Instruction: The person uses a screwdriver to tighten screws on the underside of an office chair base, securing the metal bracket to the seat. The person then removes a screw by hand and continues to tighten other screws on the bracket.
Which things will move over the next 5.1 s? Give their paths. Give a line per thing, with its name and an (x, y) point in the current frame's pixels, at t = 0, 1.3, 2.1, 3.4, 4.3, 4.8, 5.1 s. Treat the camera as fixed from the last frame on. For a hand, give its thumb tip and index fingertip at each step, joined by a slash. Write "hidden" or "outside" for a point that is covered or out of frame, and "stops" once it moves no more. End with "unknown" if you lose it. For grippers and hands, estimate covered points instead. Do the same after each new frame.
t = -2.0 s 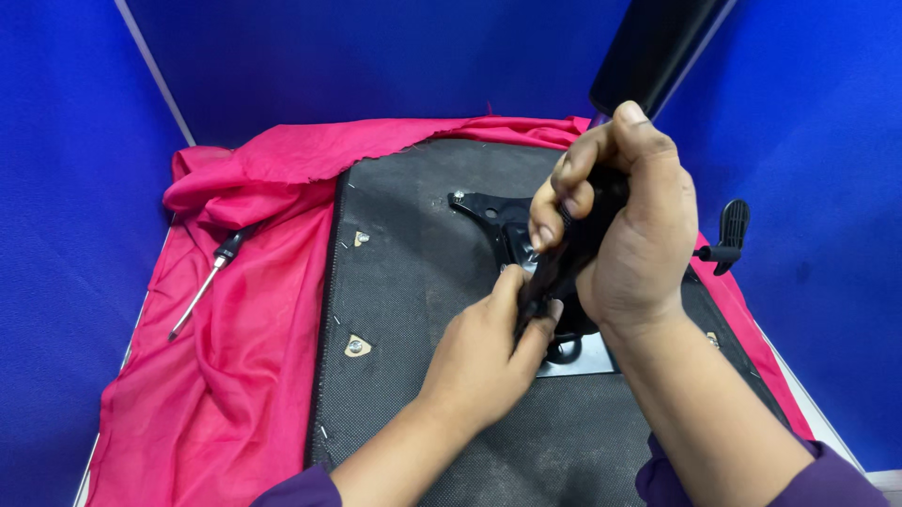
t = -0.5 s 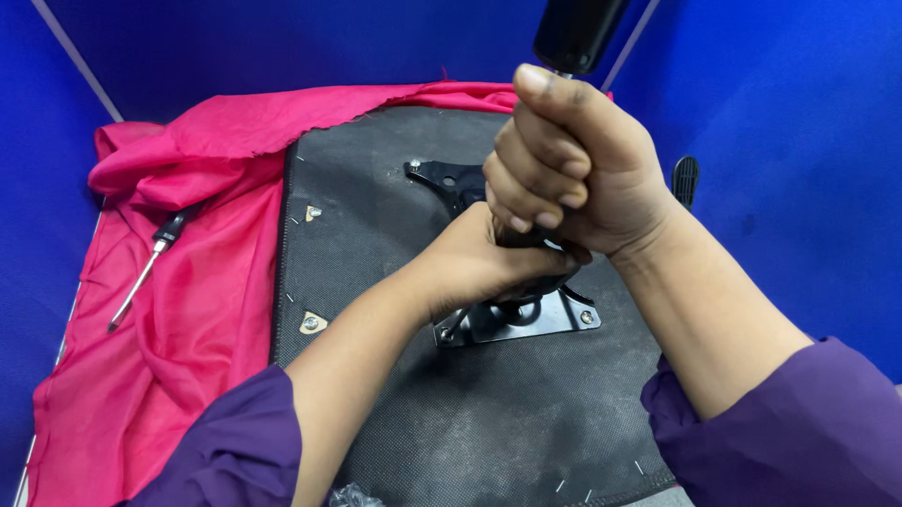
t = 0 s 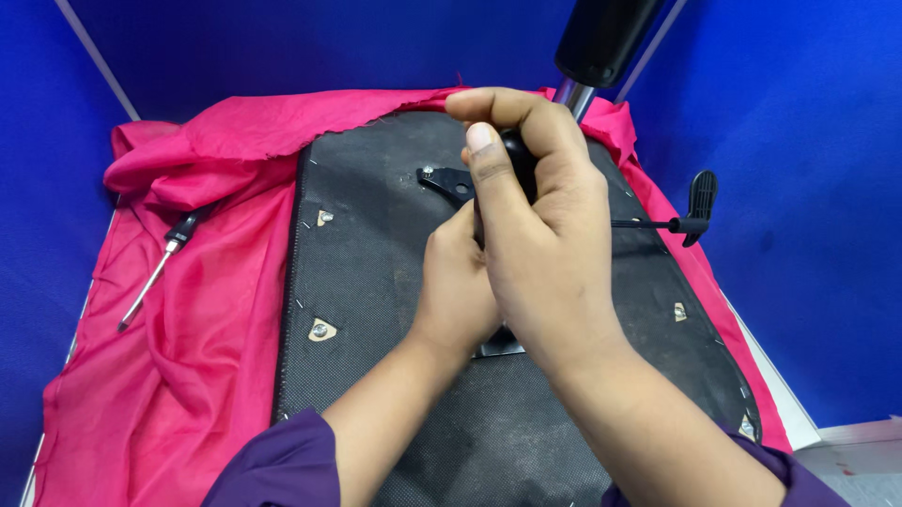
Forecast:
large black-handled screwdriver: (493, 211) (508, 268) (516, 256) (521, 255) (504, 248) (504, 249) (493, 238)
left hand: (535, 230)/(528, 217) (571, 280)/(565, 251) (545, 245)/(540, 219) (564, 245)/(541, 208) (547, 244)/(540, 226) (539, 271)/(527, 275) (524, 255)/(515, 258)
right hand: (477, 119)/(460, 121) (537, 84)/(614, 214) (574, 94)/(525, 224) (558, 113)/(537, 222) (556, 139)/(517, 174) (542, 91)/(585, 188) (538, 86)/(509, 174)

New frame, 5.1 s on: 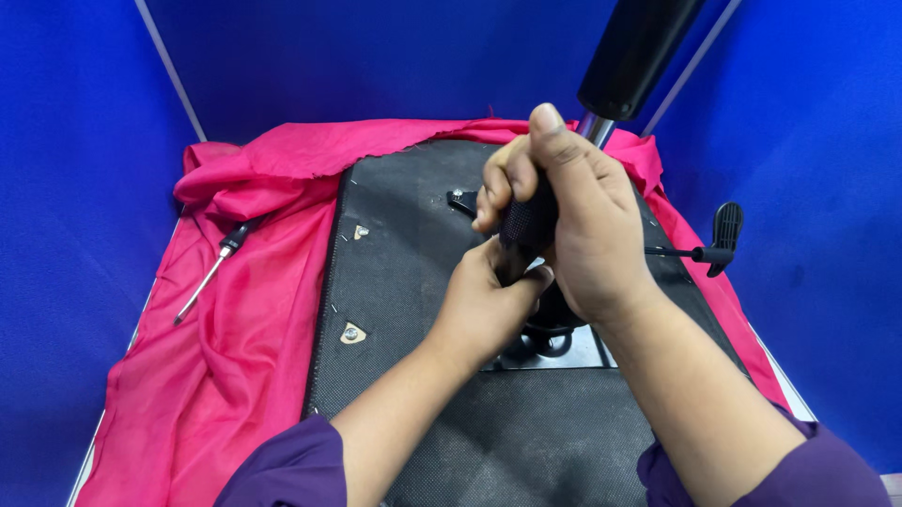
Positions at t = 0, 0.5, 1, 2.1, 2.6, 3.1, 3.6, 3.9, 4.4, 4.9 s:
large black-handled screwdriver: (517, 253) (507, 264) (521, 259) (509, 289) (517, 295) (547, 298) (559, 293) (557, 297) (552, 294) (552, 304)
left hand: (546, 273)/(538, 276) (538, 287)/(536, 279) (507, 361)/(486, 335) (497, 367)/(482, 343) stops
right hand: (559, 120)/(533, 194) (529, 149)/(519, 132) (536, 186)/(555, 174) (509, 194)/(495, 169) (524, 218)/(505, 189) (544, 211)/(542, 171) (571, 223)/(572, 184) (539, 211)/(564, 193) (554, 206)/(567, 183) (555, 225)/(571, 160)

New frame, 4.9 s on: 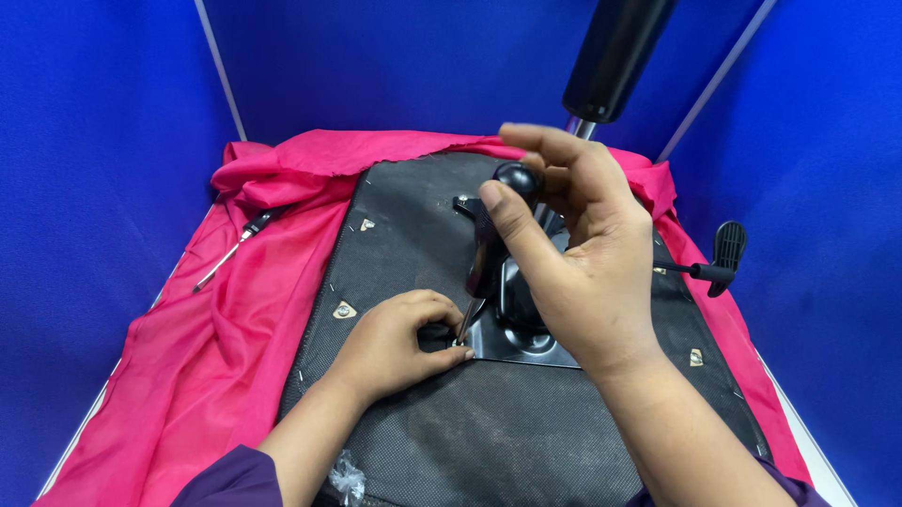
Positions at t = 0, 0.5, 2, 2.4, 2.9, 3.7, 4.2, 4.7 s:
large black-handled screwdriver: (483, 265) (488, 256) (481, 255) (489, 258) (699, 236) (627, 293) (642, 397) (611, 315)
left hand: (466, 357)/(456, 330) (466, 358)/(453, 332) (465, 356)/(451, 337) (463, 355)/(452, 336) (463, 355)/(455, 335) (457, 336)/(451, 326) (453, 333)/(449, 324) (424, 337)/(444, 326)
right hand: (487, 188)/(507, 132) (520, 185)/(521, 141) (500, 188)/(495, 139) (507, 194)/(514, 139) (819, 258)/(783, 264) (602, 334)/(636, 265) (629, 435)/(600, 399) (604, 338)/(607, 279)

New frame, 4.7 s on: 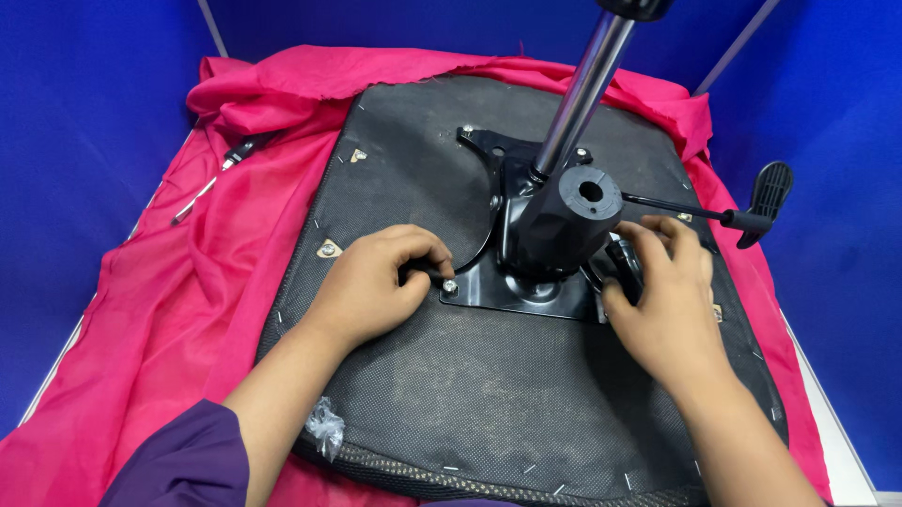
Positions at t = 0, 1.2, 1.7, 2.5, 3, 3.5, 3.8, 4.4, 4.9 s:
left hand: (416, 279)/(438, 268) (414, 268)/(436, 253) (417, 267)/(432, 266) (416, 263)/(436, 249) stops
right hand: (612, 287)/(623, 223) (438, 298)/(451, 281) (437, 290)/(451, 276) (448, 297)/(441, 264) (449, 297)/(439, 273) (444, 302)/(447, 278) (442, 304)/(443, 282) (448, 291)/(444, 277) (453, 292)/(438, 273)

